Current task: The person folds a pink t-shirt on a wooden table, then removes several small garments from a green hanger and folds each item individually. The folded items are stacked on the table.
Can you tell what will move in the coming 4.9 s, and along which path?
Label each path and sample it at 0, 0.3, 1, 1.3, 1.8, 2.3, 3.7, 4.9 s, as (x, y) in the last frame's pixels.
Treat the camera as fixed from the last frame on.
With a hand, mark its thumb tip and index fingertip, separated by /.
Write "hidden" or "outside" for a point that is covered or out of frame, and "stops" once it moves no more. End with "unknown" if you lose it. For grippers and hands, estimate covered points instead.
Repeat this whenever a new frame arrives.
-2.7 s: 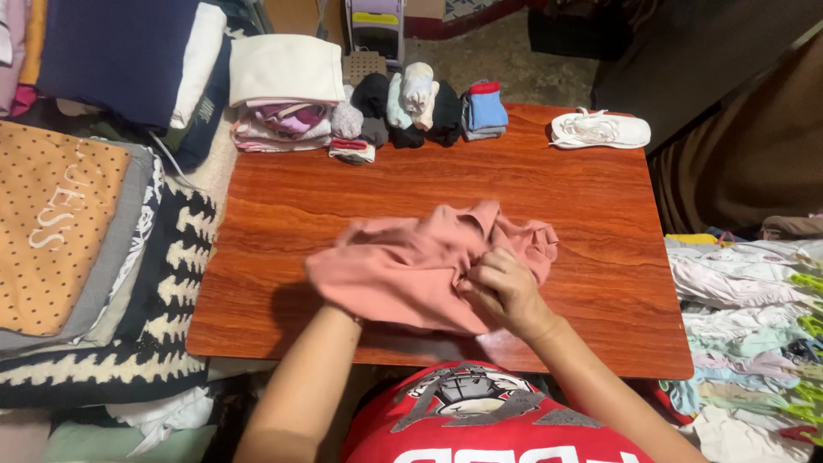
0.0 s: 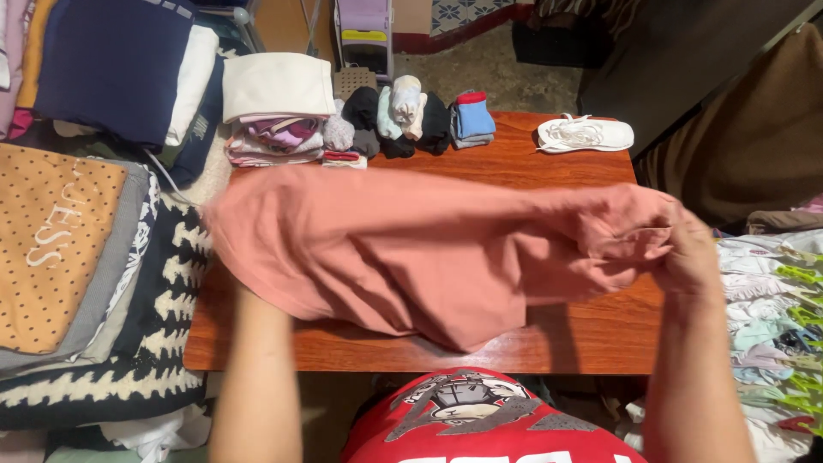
pink t-shirt: (437, 251) (436, 261) (481, 134) (481, 251) (446, 286) (462, 284) (424, 279) (449, 272)
right hand: (670, 210)/(647, 213) (638, 223)/(618, 224) outside/(794, 59) (660, 269)/(656, 280) (593, 240)/(594, 249) (553, 226)/(563, 227) (554, 242)/(536, 239) (616, 205)/(617, 221)

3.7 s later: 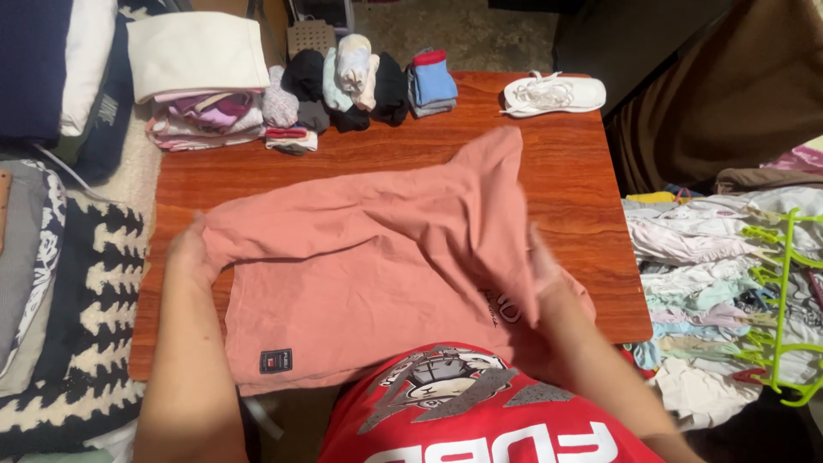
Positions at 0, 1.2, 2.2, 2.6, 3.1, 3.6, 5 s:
pink t-shirt: (386, 270) (414, 259) (409, 275) (409, 278) (430, 175) (413, 117) (372, 230)
left hand: (199, 213)/(220, 214) (253, 216)/(236, 218) (222, 220)/(224, 214) (111, 208)/(121, 203) (112, 135)/(87, 111) (27, 170)/outside (446, 232)/(453, 217)
right hand: (520, 228)/(502, 223) (587, 182)/(588, 198) (607, 188)/(612, 168) (717, 161)/(721, 144) (757, 100)/(781, 75) (761, 111)/(785, 82) (588, 287)/(585, 300)

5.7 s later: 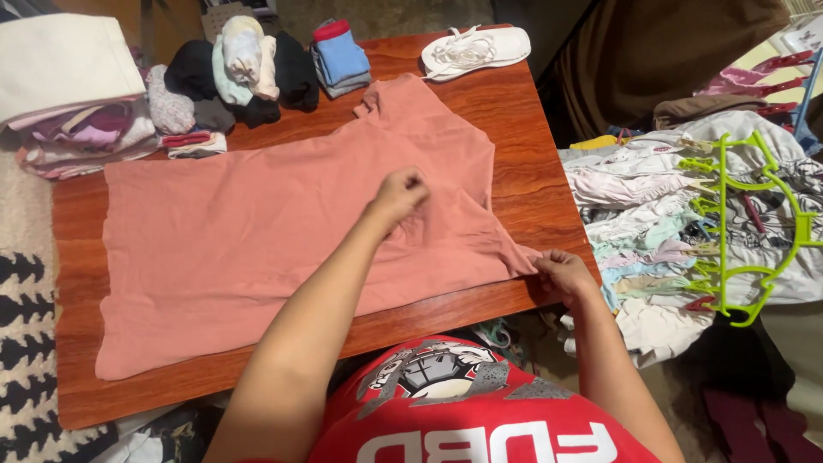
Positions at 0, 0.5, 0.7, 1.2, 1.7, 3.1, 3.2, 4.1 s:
pink t-shirt: (315, 238) (309, 225) (314, 229) (318, 225) (336, 222) (322, 248) (322, 248) (307, 252)
left hand: (429, 193)/(425, 191) (351, 247)/(367, 237) (383, 187)/(368, 149) (296, 265)/(265, 232) (190, 313)/(169, 287) (287, 321)/(279, 288) (214, 327)/(192, 293) (387, 244)/(379, 239)
right hand: (533, 260)/(534, 261) (536, 230)/(533, 228) (540, 234)/(541, 231) (487, 212)/(504, 205) (486, 217)/(508, 212) (427, 283)/(452, 235) (487, 256)/(516, 218) (444, 187)/(451, 187)

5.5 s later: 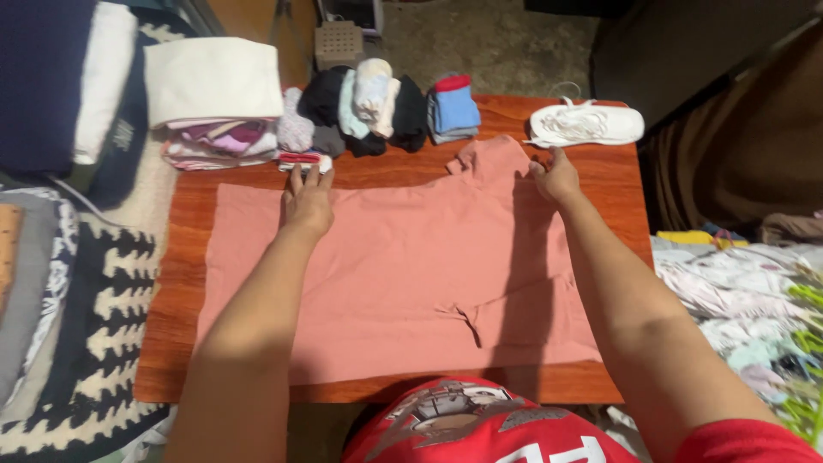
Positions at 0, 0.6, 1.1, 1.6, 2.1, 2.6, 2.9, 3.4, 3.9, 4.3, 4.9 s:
pink t-shirt: (405, 270) (398, 285) (406, 318) (407, 309) (395, 323) (389, 304) (389, 304) (379, 306) (378, 302) (378, 302) (388, 301)
left hand: (332, 197)/(329, 172) (224, 221)/(208, 207) (247, 326)/(243, 289) (268, 287)/(253, 256) (206, 292)/(208, 287) (392, 273)/(384, 233) (362, 282)/(353, 245) (502, 332)/(519, 325) (489, 312)/(497, 308) (496, 302)/(485, 301) (477, 259)/(446, 234)
right hand: (532, 164)/(551, 148) (565, 180)/(566, 172) (600, 265)/(615, 262) (605, 213)/(606, 214) (618, 264)/(622, 266) (442, 276)/(461, 245) (507, 267)/(534, 232) (537, 244)/(528, 248) (526, 338)/(531, 309) (558, 328)/(550, 315) (555, 228)/(545, 240)

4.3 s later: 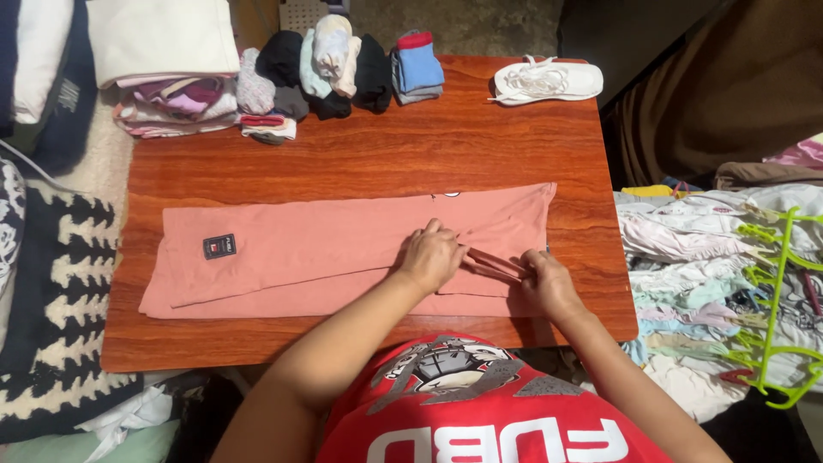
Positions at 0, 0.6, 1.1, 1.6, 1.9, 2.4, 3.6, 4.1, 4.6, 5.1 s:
pink t-shirt: (354, 255) (365, 258) (359, 258) (372, 268) (386, 263) (356, 252) (431, 260) (427, 258) (430, 262) (440, 244)
left hand: (471, 252)/(460, 253) (451, 214)/(420, 191) (447, 234)/(441, 196) (348, 249)/(315, 222) (219, 261)/(176, 256) (223, 212)/(196, 168) (341, 301)/(365, 273) (403, 258)/(406, 216) (347, 257)/(314, 232) (349, 219)/(338, 167)
right hand: (530, 276)/(522, 264) (526, 182)/(517, 195) (513, 211)/(526, 217) (420, 284)/(442, 235) (427, 280)/(448, 237) (462, 219)/(442, 225) (504, 248)/(496, 250) (403, 248)/(421, 211) (419, 287)/(463, 232) (494, 234)/(486, 220)

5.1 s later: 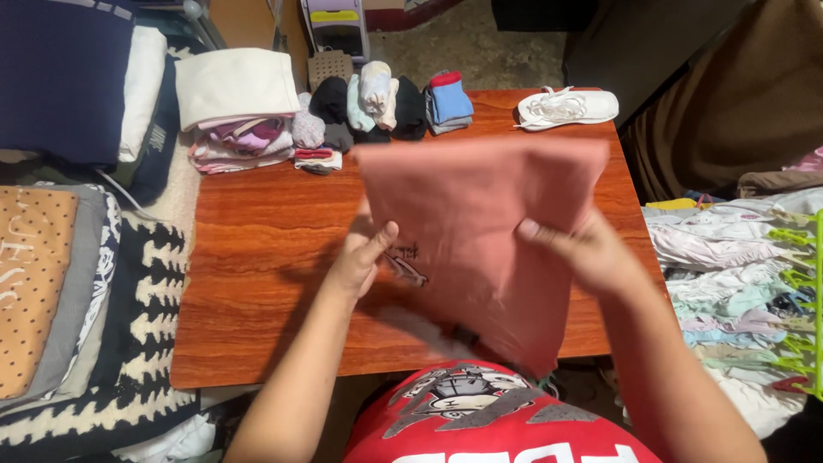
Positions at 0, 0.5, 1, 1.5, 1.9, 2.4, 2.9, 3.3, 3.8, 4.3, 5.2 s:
pink t-shirt: (476, 244) (497, 216) (463, 247) (464, 250) (459, 257) (451, 250) (175, 193) (75, 233) (81, 232) (81, 232) hidden
left hand: (395, 225)/(382, 183) (427, 231)/(455, 231) (421, 267)/(434, 264) (430, 253)/(413, 225) (439, 249)/(417, 219) (400, 260)/(386, 252) (79, 281)/(38, 232) outside (23, 293)/outside (405, 246)/(388, 211) (560, 284)/(564, 263)
right hand: (524, 232)/(516, 220) (571, 231)/(543, 221) (511, 265)/(504, 269) (495, 248)/(517, 224) (481, 252)/(508, 220) (480, 263)/(503, 257) (208, 167)/(199, 155) (74, 184)/(59, 178) (215, 181)/(203, 176) (459, 243)/(453, 234) (805, 338)/outside

